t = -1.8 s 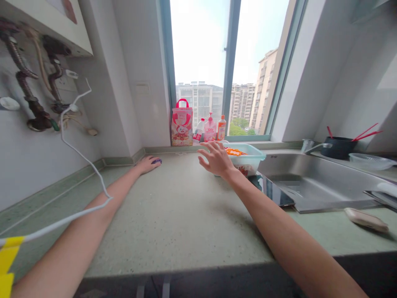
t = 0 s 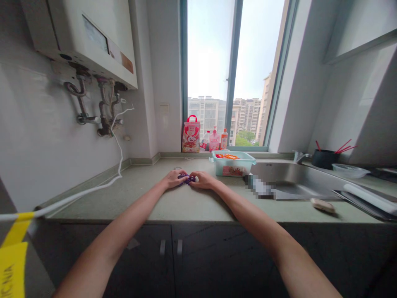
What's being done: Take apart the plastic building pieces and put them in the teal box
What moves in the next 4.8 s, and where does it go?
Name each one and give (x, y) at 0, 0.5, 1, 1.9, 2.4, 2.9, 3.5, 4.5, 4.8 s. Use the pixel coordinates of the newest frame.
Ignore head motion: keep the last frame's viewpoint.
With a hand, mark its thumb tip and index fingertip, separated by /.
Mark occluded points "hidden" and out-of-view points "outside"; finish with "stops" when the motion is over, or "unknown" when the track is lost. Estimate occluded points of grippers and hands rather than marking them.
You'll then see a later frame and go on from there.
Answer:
purple plastic building piece: hidden hidden hidden hidden (194, 170) (195, 178) (231, 157) hidden hidden
right hand: (191, 184)/(189, 179) (189, 182)/(190, 180) (191, 184)/(192, 181) (196, 183)/(195, 178) (194, 172)/(196, 170) (193, 182)/(194, 178) (228, 159)/(230, 156) (193, 180)/(195, 176) (196, 182)/(195, 178)

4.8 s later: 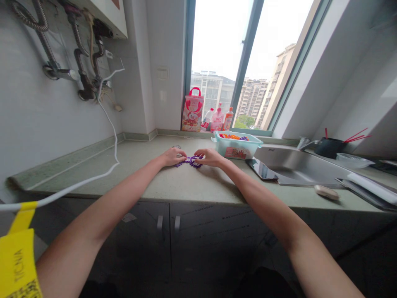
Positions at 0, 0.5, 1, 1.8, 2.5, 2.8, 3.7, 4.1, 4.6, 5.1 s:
purple interlocking building pieces: (195, 161) (197, 161) (189, 157) (246, 125) hidden hidden hidden hidden hidden hidden
purple square building piece: hidden (177, 159) (177, 159) (177, 159) (177, 159) (177, 159) (177, 159) (181, 163) (183, 168) (182, 167)
left hand: (186, 159)/(186, 159) (175, 148)/(175, 151) (178, 154)/(178, 155) (176, 152)/(175, 145) (184, 140)/(181, 133) (212, 125)/(207, 120) (174, 153)/(178, 153) (182, 166)/(183, 161) (185, 173)/(186, 165) (184, 174)/(183, 165)
right hand: (195, 161)/(194, 158) (197, 166)/(197, 163) (189, 160)/(187, 156) (243, 128)/(246, 124) (243, 131)/(246, 131) (240, 133)/(241, 132) (183, 170)/(183, 167) (185, 170)/(179, 162) (188, 167)/(182, 160) (186, 175)/(182, 168)

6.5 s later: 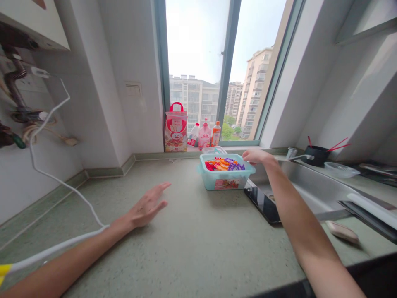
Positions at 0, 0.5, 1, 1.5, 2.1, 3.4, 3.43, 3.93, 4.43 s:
teal plastic box: (226, 173) (169, 187) (172, 188) (173, 194) (173, 196) stops
clear lid with teal handle: (214, 151) (214, 151) (216, 158) (170, 172) (170, 176) (172, 174) (172, 174) stops
left hand: (167, 203)/(171, 186) (136, 173)/(143, 167) (138, 176)/(147, 171) (141, 180)/(150, 172) (146, 176)/(145, 162) (158, 174)/(161, 163) (159, 175)/(162, 163) (159, 176)/(163, 165) (138, 174)/(152, 166)
right hand: (244, 164)/(243, 164) (205, 169)/(200, 164) (219, 157)/(216, 155) (176, 165)/(179, 167) (177, 172)/(179, 174) (182, 163)/(180, 149) (180, 166)/(178, 151) (173, 184)/(170, 161) (171, 185)/(170, 175)

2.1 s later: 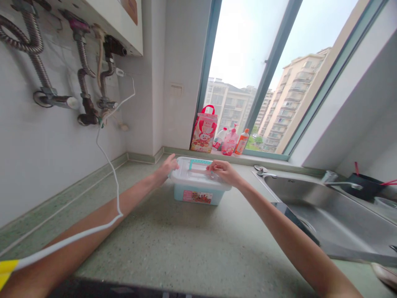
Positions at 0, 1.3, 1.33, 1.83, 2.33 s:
left hand: (180, 167)/(178, 154) (190, 168)/(191, 158) (191, 168)/(192, 158) (192, 169)/(194, 160) (176, 164)/(184, 159)
right hand: (209, 169)/(210, 172) (216, 162)/(214, 149) (215, 164)/(212, 150) (206, 179)/(203, 158) (205, 180)/(201, 171)

